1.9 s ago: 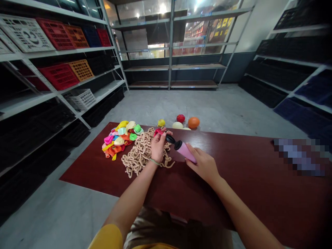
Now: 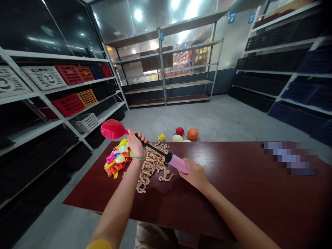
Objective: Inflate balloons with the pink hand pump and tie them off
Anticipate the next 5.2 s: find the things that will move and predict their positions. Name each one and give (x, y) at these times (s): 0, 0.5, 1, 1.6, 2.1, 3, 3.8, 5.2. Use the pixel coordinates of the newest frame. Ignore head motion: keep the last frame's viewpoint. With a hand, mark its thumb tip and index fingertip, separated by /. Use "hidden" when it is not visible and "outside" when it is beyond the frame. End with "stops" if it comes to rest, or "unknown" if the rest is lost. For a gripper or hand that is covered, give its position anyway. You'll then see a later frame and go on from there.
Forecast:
pink hand pump: (175, 161) (176, 162) (181, 160) (179, 159) (175, 160) (182, 158) (178, 160) (180, 156)
red Hello Kitty balloon: (113, 129) (134, 134) (144, 129) (127, 124) (115, 121) (122, 153) (124, 152) (116, 128)
left hand: (130, 128)/(135, 134) (151, 136)/(154, 143) (160, 136)/(163, 143) (146, 128)/(149, 134) (135, 126)/(137, 132) (140, 146)/(142, 150) (143, 146)/(146, 149) (144, 130)/(145, 135)
right hand: (182, 169)/(182, 161) (183, 169)/(183, 161) (184, 168)/(185, 159) (184, 167)/(185, 159) (183, 168)/(183, 160) (194, 162)/(192, 154) (189, 165)/(186, 157) (188, 164)/(188, 156)

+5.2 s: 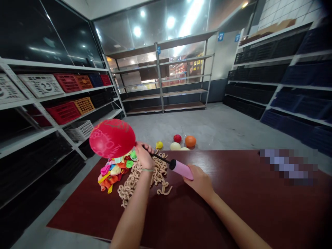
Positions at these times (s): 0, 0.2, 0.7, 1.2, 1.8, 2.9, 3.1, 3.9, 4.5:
red Hello Kitty balloon: (112, 138) (142, 141) (122, 127) (117, 130) (136, 135) (118, 130) (148, 130) (141, 134) (143, 135)
left hand: (141, 140)/(143, 145) (159, 149)/(162, 155) (142, 138)/(145, 145) (142, 138)/(143, 145) (155, 144)/(156, 152) (148, 137)/(151, 144) (163, 145)/(165, 152) (160, 144)/(161, 152) (161, 143)/(162, 150)

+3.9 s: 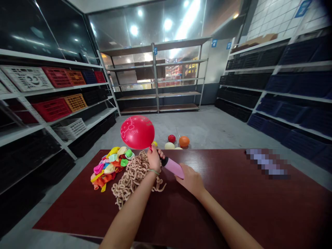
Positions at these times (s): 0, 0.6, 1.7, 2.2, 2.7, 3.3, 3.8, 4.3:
red Hello Kitty balloon: (137, 132) (139, 133) (114, 112) (141, 132) (138, 129) (118, 132) (124, 120) (144, 128)
left hand: (156, 142)/(157, 150) (157, 141)/(157, 148) (142, 129)/(142, 137) (154, 145)/(154, 152) (157, 141)/(158, 148) (148, 134)/(150, 141) (147, 131)/(148, 139) (162, 142)/(165, 149)

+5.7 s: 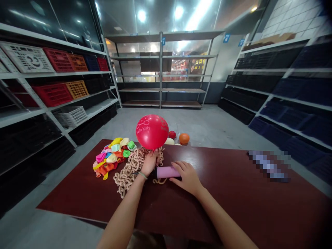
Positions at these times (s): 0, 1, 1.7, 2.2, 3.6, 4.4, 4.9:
red Hello Kitty balloon: (152, 132) (170, 141) (174, 143) (160, 141) (174, 149) (174, 149) (177, 141)
short piece of beige rope: hidden hidden hidden hidden (159, 138) (164, 144) (169, 146)
left hand: (158, 150)/(159, 160) (162, 157)/(161, 161) (155, 152)/(154, 159) (145, 154)/(145, 157) (161, 158)/(162, 161) (167, 154)/(167, 154) (163, 146)/(164, 149)
right hand: (171, 179)/(172, 163) (164, 156)/(155, 151) (163, 152)/(157, 151) (155, 160)/(145, 159) (160, 123)/(158, 123) (167, 137)/(166, 139) (176, 144)/(174, 146)

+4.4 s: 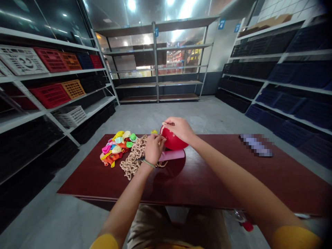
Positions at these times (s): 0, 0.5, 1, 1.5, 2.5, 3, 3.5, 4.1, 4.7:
red Hello Kitty balloon: (175, 137) (174, 129) (166, 114) (162, 122) (168, 128) (165, 129) (165, 129) (167, 128) (161, 125)
short piece of beige rope: (162, 131) (167, 132) (165, 132) (167, 135) (169, 134) (169, 136) (168, 141) (162, 136) (161, 135)
left hand: (165, 139)/(165, 140) (162, 133)/(163, 136) (162, 132)/(162, 135) (163, 135)/(164, 139) (166, 139)/(168, 138) (168, 140)/(168, 144) (170, 144)/(168, 147) (163, 136)/(165, 144) (160, 134)/(159, 139)
right hand: (164, 124)/(164, 126) (172, 130)/(171, 132) (171, 131)/(169, 131) unknown

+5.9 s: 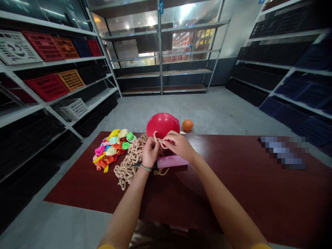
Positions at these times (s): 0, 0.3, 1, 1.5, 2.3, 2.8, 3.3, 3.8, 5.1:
pink hand pump: (166, 162) (166, 162) (166, 162) (166, 162) (166, 162) (160, 163) (143, 161) (149, 159) (171, 153)
red Hello Kitty balloon: (163, 128) (161, 127) (161, 127) (157, 110) (171, 138) stops
deflated yellow balloon: (106, 169) (106, 169) (106, 169) (106, 169) (106, 169) (105, 169) (104, 170) (104, 171) (141, 142)
left hand: (160, 142)/(159, 143) (161, 142)/(161, 144) (156, 138)/(156, 140) (159, 137)/(159, 138) (142, 143)/(144, 140) (104, 165)/(106, 160) (108, 170)/(109, 168) (101, 166)/(103, 165) (139, 140)/(140, 135)
right hand: (164, 142)/(163, 144) (163, 142)/(164, 143) (168, 136)/(168, 139) (172, 132)/(171, 131) (167, 143)/(165, 143) (164, 170)/(159, 160) (148, 165)/(142, 154) (155, 162)/(147, 154) (175, 159)/(171, 146)

